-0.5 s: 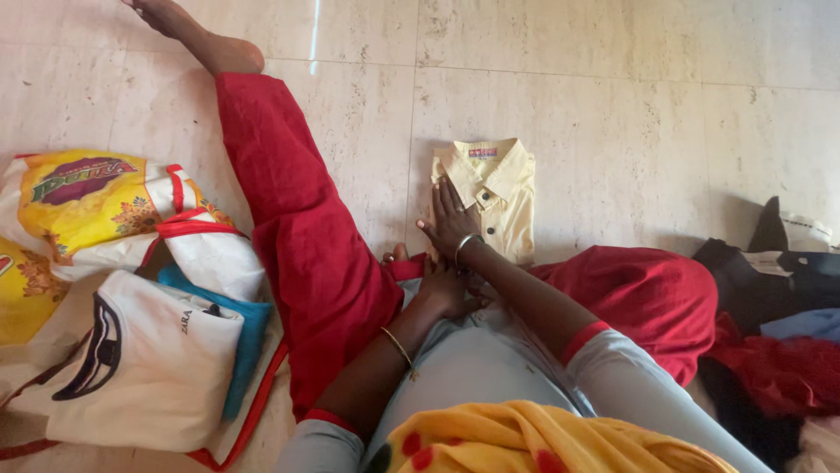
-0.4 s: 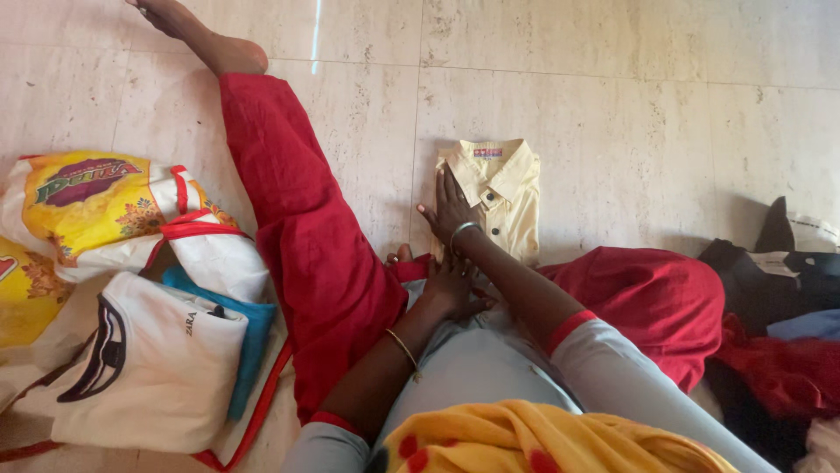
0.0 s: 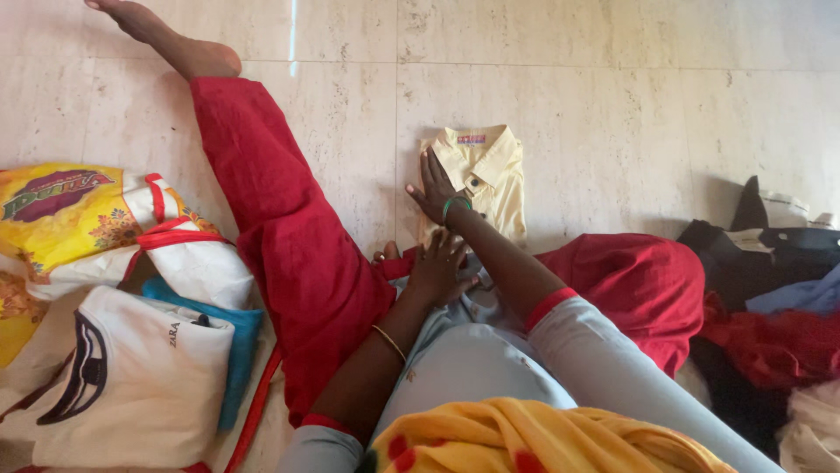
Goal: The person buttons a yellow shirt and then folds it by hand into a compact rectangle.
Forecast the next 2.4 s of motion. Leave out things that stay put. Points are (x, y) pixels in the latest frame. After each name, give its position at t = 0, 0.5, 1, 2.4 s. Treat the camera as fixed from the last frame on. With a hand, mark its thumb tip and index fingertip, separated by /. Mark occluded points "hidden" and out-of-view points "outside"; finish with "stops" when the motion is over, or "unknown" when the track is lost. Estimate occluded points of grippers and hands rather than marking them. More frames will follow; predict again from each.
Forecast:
left hand: (476, 281)/(464, 239) (499, 276)/(503, 233) (497, 271)/(498, 229) (481, 277)/(485, 239)
right hand: (406, 185)/(426, 150) (453, 249)/(471, 219) (471, 241)/(486, 208) (455, 242)/(480, 208)

